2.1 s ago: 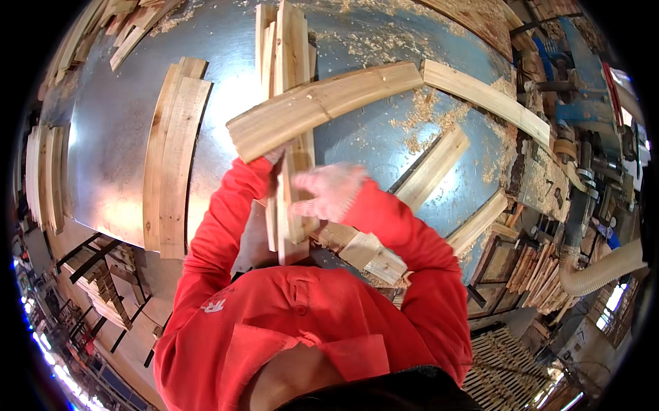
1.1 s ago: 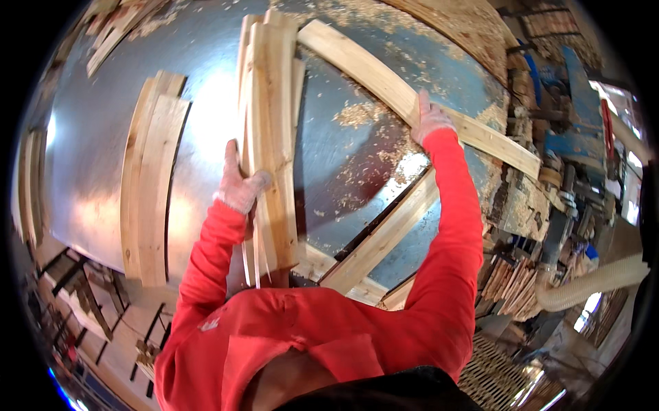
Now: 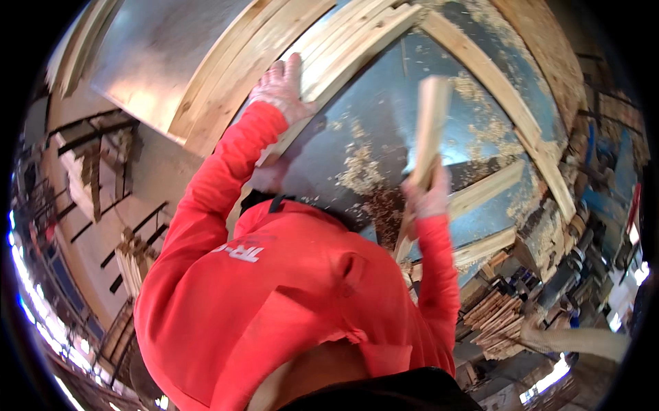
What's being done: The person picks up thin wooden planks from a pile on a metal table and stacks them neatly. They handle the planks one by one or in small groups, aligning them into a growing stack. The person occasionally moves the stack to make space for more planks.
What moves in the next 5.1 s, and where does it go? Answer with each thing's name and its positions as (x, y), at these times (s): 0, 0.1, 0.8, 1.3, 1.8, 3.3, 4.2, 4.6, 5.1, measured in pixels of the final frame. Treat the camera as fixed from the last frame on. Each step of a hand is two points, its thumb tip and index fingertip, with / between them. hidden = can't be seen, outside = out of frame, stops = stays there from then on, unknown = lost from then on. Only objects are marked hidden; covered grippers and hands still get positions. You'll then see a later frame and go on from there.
stack of wooden planks on edge: (329, 67) (318, 72) (324, 56) (304, 57) (308, 59) (329, 52) (316, 69) (316, 69) (319, 64)
pale wooden plank: (482, 70) (482, 70) (482, 70) (482, 70) (482, 70) (504, 78) (449, 235) (438, 187) (444, 134)
thin wooden plank: (424, 164) (427, 129) hidden hidden hidden hidden hidden hidden hidden
thin wooden plank: (476, 193) (476, 193) (424, 131) (335, 100) (346, 92) hidden hidden hidden hidden
thin wooden plank: (472, 251) (472, 251) (472, 251) (472, 251) (480, 169) (382, 77) hidden hidden hidden
pale wooden plank: hidden hidden (573, 165) (573, 165) (573, 165) (538, 77) (479, 162) (408, 96) (413, 83)
knotty wooden plank: hidden hidden hidden hidden hidden hidden (477, 200) (477, 200) (451, 131)
left hand: (312, 102)/(293, 53) (308, 108)/(287, 61) (299, 116)/(278, 70) (285, 119)/(271, 73) (285, 115)/(270, 69) (308, 134)/(287, 81) (405, 166)/(400, 141) (339, 130)/(329, 114) (331, 130)/(320, 86)
right hand: (403, 182)/(436, 153) (414, 129)/(445, 109) (408, 131)/(424, 91) (455, 170)/(483, 188) (393, 153)/(408, 149) (475, 25)/(498, 26) (431, 156)/(461, 130) (420, 215)/(452, 189) (433, 105)/(457, 89)

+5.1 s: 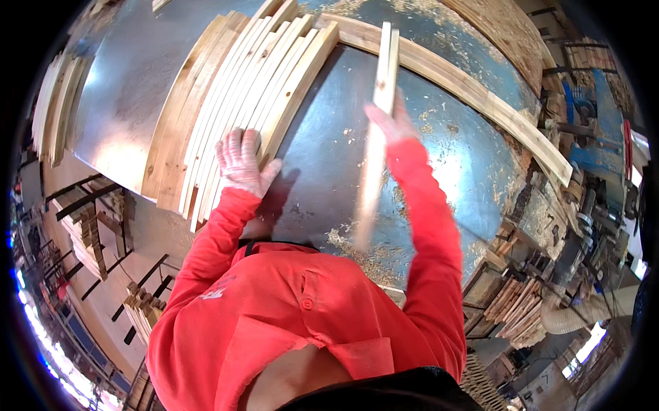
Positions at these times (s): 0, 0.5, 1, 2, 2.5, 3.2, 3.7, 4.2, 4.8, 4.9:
stack of wooden planks on edge: (247, 108) (265, 101) (259, 101) (267, 104) (261, 105) (277, 107) (277, 101) (281, 105) (282, 129) (279, 129)
pale wooden plank: (376, 139) (312, 95) hidden hidden hidden hidden hidden hidden hidden hidden
long wooden planks: (422, 62) (459, 70) (437, 66) (312, 121) hidden hidden hidden hidden hidden hidden
pair of wooden planks: hidden hidden (530, 141) (467, 97) (463, 116) (332, 124) hidden hidden hidden hidden
pair of wooden planks: hidden hidden hidden hidden hidden (481, 99) (506, 129) (468, 82) (341, 135) (340, 137)
left hand: (274, 166)/(250, 129) (274, 177)/(255, 133) (272, 178)/(254, 134) (286, 182)/(272, 138) (284, 181)/(271, 137) (300, 186)/(296, 141) (292, 187)/(290, 142) (293, 187)/(292, 144) (230, 127)/(201, 106) (199, 116)/(183, 111)
right hand: (363, 113)/(390, 88) (417, 68)/(419, 32) (454, 103)/(460, 78) (461, 108)/(464, 72) (452, 98)/(446, 90) (479, 100)/(484, 76) (501, 143)/(515, 105) (477, 107)/(478, 84) (339, 113)/(356, 106) (346, 107)/(355, 101)

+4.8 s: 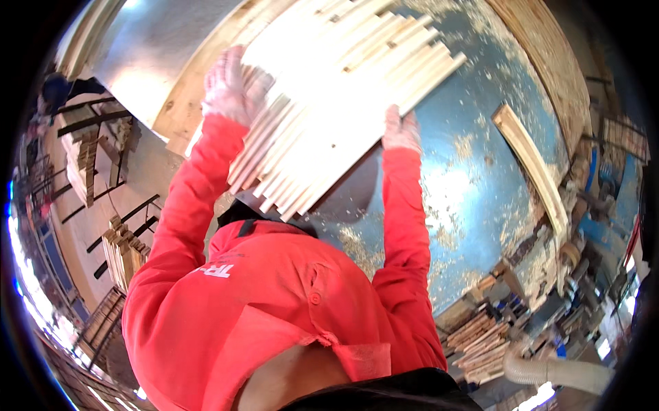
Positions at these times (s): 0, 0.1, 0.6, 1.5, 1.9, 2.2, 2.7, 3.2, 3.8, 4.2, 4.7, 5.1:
stack of wooden planks on edge: (324, 103) (315, 101) (313, 97) (280, 112) (288, 100) outside (341, 77) (299, 98) (183, 50) (144, 37) (123, 34) (112, 32)
bunch of wide wooden planks: (211, 67) (211, 53) (234, 47) (207, 113) (198, 95) hidden hidden hidden hidden hidden hidden hidden
pair of wide wooden planks: hidden hidden hidden hidden hidden (205, 38) (205, 38) (194, 42) (137, 35) (112, 37) (93, 37) (85, 34)
left hand: (273, 83)/(248, 52) (240, 63)/(223, 52) (223, 52)/(205, 54) (263, 19)/(272, 17) outside unknown
right hand: (388, 106)/(404, 104) (396, 102)/(404, 99) (413, 107)/(418, 110) (436, 70)/(420, 68) (484, 70)/(486, 64) unknown

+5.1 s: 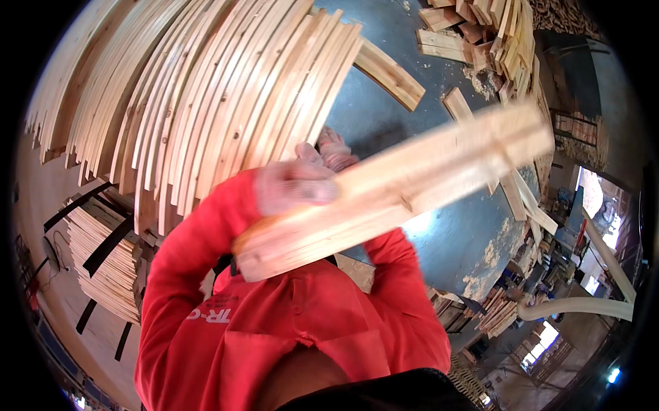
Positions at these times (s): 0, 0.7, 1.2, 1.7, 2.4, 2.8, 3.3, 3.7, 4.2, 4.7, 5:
stack of wooden planks on edge: (242, 108) (264, 116) (264, 116) (264, 116) (266, 122) (259, 127) (269, 137) (283, 149) (253, 130) (251, 121) (250, 122)
pair of wide wooden planks: (391, 190) (334, 127) (342, 140) (357, 144) (397, 143) (388, 172) (388, 172) (407, 165) (376, 153) (379, 155) (391, 152)
knotty wooden plank: (386, 72) (409, 60) (403, 44) (374, 177) hidden hidden hidden hidden hidden hidden hidden
left hand: (321, 194)/(324, 198) (302, 171)/(302, 154) (314, 191)/(311, 190) (359, 186)/(333, 164) (216, 223)/(225, 215) (231, 242)/(210, 218) (292, 269)/(233, 240) (322, 222)/(313, 188) (265, 193)/(235, 159) (272, 195)/(239, 166) (270, 196)/(233, 164)
right hand: (305, 146)/(311, 130) (412, 90)/(433, 59) (440, 81)/(447, 49) (344, 208)/(347, 200) (396, 160)/(417, 137) (351, 24)/(368, 10) (388, 52)/(377, 45) (424, 149)/(430, 146) (357, 167)/(406, 157) (364, 162)/(395, 143) (375, 174)/(413, 153)

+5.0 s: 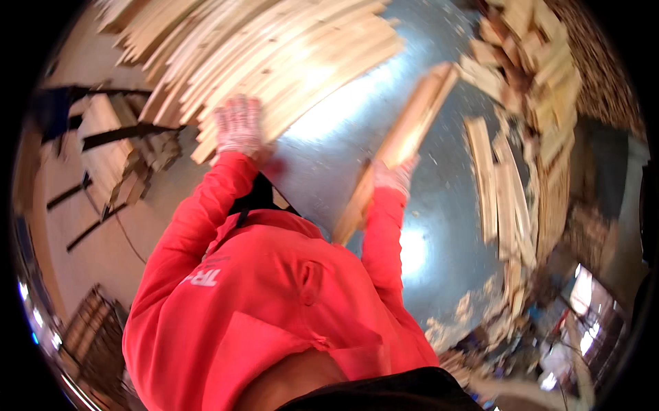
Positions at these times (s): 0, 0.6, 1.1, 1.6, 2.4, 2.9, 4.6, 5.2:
pair of wide wooden planks: (399, 149) (388, 126) (388, 126) (388, 126) (388, 126) (388, 126) (383, 126) (387, 136)
knotty wooden plank: hidden hidden hidden hidden outside (400, 73) (478, 142) (478, 142)
long wooden plank: hidden hidden hidden hidden (226, 23) (159, 37) (464, 119) (464, 119)
left hand: (272, 141)/(253, 96) (164, 96)/(184, 96) (178, 87)/(186, 88) (156, 93)/(180, 106) (176, 77)/(170, 80) (121, 82)/(120, 75) (198, 43)/(191, 54) (315, 136)/(319, 125)
right hand: (377, 164)/(420, 161) (319, 4)/outside outside outside outside (418, 42)/(391, 21) (348, 150)/(401, 143) (352, 165)/(400, 160)

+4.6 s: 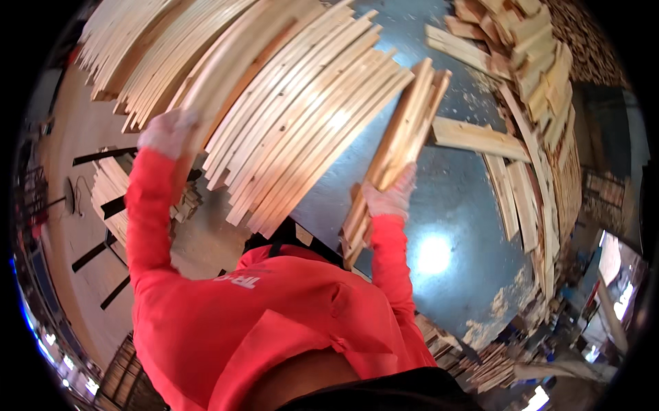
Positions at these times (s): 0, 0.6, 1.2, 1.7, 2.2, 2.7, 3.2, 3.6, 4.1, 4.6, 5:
stack of wooden planks on edge: (299, 118) (299, 118) (304, 115) (251, 80) (256, 87) stops
pair of wide wooden planks: (396, 154) (402, 162) (416, 155) (416, 155) (406, 157) (381, 131) (264, 53) (238, 56) stops
long wooden plank: (530, 144) (530, 144) (530, 144) (530, 144) (530, 144) (530, 144) (471, 161) (470, 190) (437, 132) (378, 115) (362, 147)
long wooden plank: hidden hidden hidden hidden hidden hidden (541, 135) (541, 135) (482, 69) (449, 100) (480, 141)
left hand: (199, 112)/(194, 121) (335, 178)/(337, 166) (203, 111)/(176, 103) (177, 98)/(155, 70) (306, 164)/(301, 115) (385, 171)/(368, 119) (213, 116)/(203, 52) (296, 86)/(289, 66) (378, 175)/(368, 162) (336, 169)/(329, 157) (331, 185)/(323, 175)
right hand: (369, 185)/(417, 167) (376, 198)/(419, 183) (321, 149)/(351, 142) (249, 139)/(281, 116) (374, 206)/(424, 200) (445, 177)/(484, 171) (432, 215)/(466, 211) (416, 229)/(417, 219) (458, 94)/(479, 79) (422, 174)/(446, 138) (424, 213)/(435, 190)

